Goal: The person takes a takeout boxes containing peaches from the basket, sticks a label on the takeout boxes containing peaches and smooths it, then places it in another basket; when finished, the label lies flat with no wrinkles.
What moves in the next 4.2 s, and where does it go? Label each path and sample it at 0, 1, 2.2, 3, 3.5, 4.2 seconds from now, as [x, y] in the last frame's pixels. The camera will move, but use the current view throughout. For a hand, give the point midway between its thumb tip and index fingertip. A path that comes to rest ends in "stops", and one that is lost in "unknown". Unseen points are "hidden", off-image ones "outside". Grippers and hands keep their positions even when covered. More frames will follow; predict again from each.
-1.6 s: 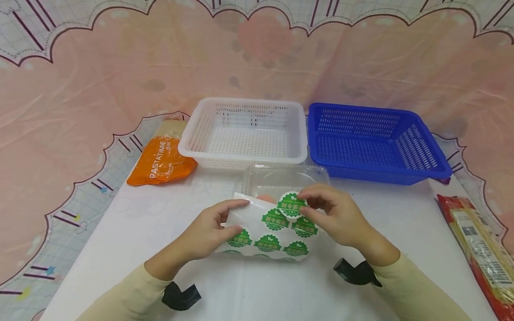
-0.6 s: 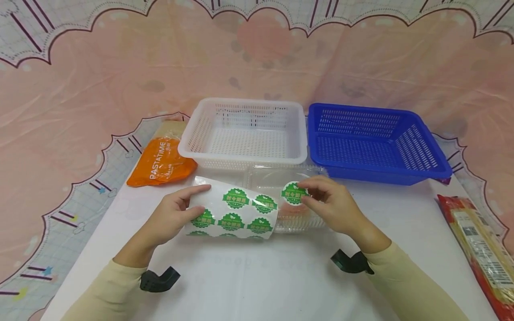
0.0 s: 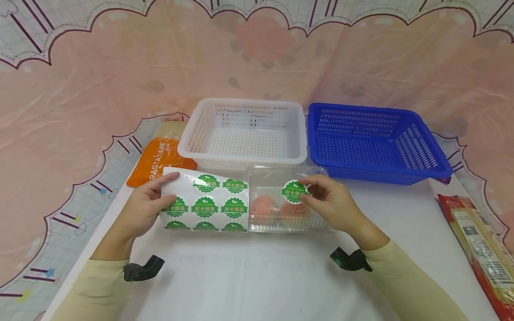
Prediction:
sheet of green stickers: [205, 202] [195, 208] [207, 215] stops
left hand: [174, 184] [171, 189] [186, 195] [190, 198] stops

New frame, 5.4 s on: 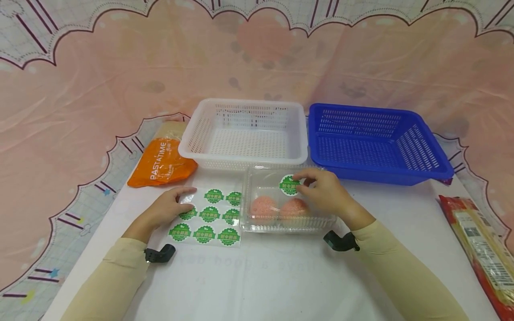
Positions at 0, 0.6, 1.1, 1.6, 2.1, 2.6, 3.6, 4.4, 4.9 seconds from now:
left hand: [191, 198] [191, 198] [191, 198] [191, 198] [191, 198] [192, 197] [208, 195] [235, 198] [241, 199]
right hand: [289, 184] [287, 186] [287, 186] [286, 186] [285, 187] [287, 186] [317, 191] stops

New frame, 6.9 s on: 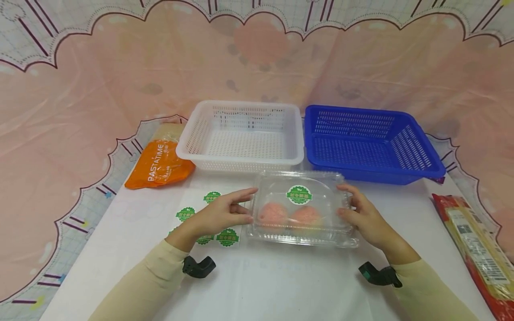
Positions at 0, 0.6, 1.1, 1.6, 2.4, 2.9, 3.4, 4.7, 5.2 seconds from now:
round green label: [299, 194] [313, 192] [334, 183] [360, 174] [394, 152] [403, 144] [404, 131] [387, 124] [378, 132]
clear takeout box of peaches: [301, 209] [314, 207] [334, 198] [358, 187] [390, 165] [398, 157] [401, 145] [386, 138] [377, 143]
left hand: [251, 204] [258, 202] [264, 194] [280, 186] [307, 174] [313, 165] [314, 160] stops
right hand: [331, 199] [350, 198] [374, 190] [403, 184] [436, 166] [443, 157] [444, 141] [421, 128] [411, 134]

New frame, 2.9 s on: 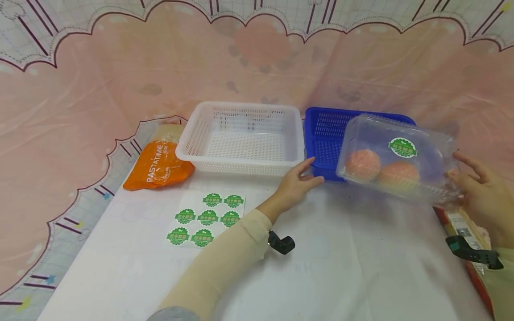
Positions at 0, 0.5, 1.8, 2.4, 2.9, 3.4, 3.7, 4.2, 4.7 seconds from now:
round green label: [403, 147] [405, 134] [387, 127] [378, 134] [371, 136] [368, 135] [367, 135] hidden hidden
clear takeout box of peaches: [398, 160] [401, 148] [386, 140] [377, 145] [371, 146] [369, 145] [368, 146] hidden hidden
right hand: [444, 160] [444, 144] [421, 131] [411, 137] [402, 136] stops

